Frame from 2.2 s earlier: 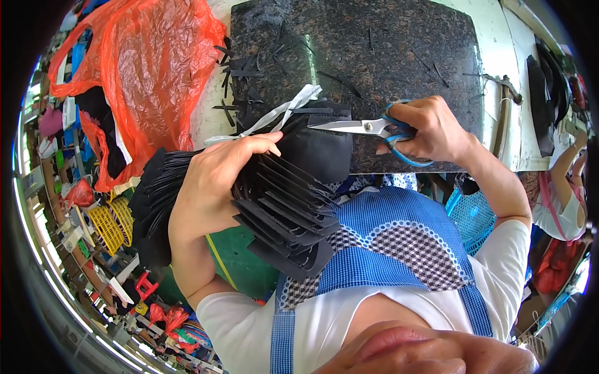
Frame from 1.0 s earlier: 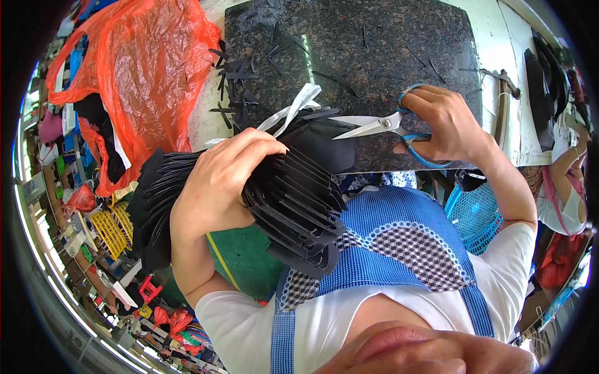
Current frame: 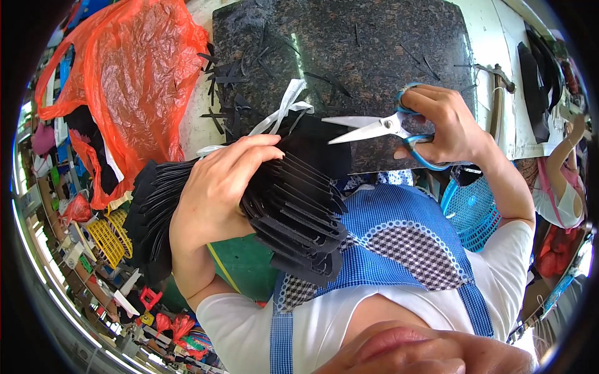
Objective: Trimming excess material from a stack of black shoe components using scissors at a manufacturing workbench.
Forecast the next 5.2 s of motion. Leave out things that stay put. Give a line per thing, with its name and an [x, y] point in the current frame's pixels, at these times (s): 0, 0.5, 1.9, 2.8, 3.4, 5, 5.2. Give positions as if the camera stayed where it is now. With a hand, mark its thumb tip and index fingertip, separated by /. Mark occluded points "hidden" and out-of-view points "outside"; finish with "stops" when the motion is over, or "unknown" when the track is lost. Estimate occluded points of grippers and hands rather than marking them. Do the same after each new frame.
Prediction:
blue-handled scissors: [389, 124] [389, 128] [371, 116] [354, 111] [353, 109] [357, 116] [343, 117]
tied bundle of black shoe components: [253, 194] [254, 196] [245, 198] [245, 202] [242, 203] [237, 203] [235, 207]
left hand: [273, 200]/[275, 154] [268, 208]/[278, 158] [257, 204]/[252, 157] [249, 212]/[264, 164] [252, 212]/[263, 162] [246, 213]/[253, 149] [242, 216]/[253, 156]
right hand: [398, 153]/[409, 112] [403, 152]/[419, 124] [388, 128]/[398, 100] [368, 127]/[381, 93] [368, 136]/[384, 106] [368, 129]/[377, 93] [359, 129]/[367, 97]

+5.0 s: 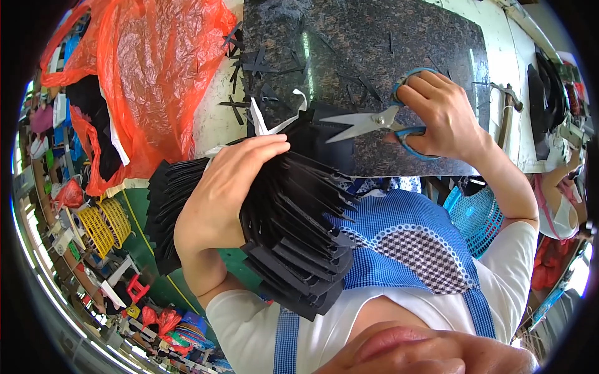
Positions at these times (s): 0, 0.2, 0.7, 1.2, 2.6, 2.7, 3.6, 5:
blue-handled scissors: [382, 120] [367, 119] [383, 126] [379, 126] [390, 142] [384, 140] [368, 145] [358, 128]
tied bundle of black shoe components: [260, 198] [256, 202] [260, 203] [260, 204] [257, 210] [257, 210] [256, 213] [251, 218]
left hand: [267, 210]/[284, 142] [260, 212]/[282, 150] [272, 223]/[285, 151] [262, 222]/[284, 151] [272, 243]/[278, 161] [273, 243]/[280, 160] [271, 240]/[275, 168] [260, 220]/[264, 172]
right hand: [391, 134]/[404, 100] [382, 134]/[393, 102] [396, 146]/[407, 114] [393, 147]/[411, 121] [408, 158]/[415, 125] [403, 155]/[410, 122] [382, 163]/[399, 134] [368, 151]/[387, 122]

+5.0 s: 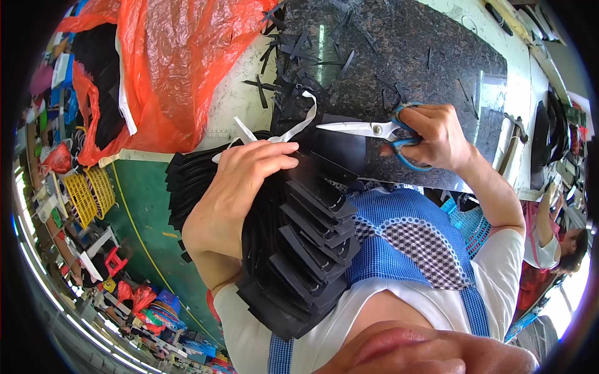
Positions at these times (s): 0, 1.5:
tied bundle of black shoe components: [271, 206] [96, 115]
left hand: [281, 209]/[291, 160] [90, 162]/[35, 144]
right hand: [386, 154]/[407, 130] [91, 52]/[87, 55]

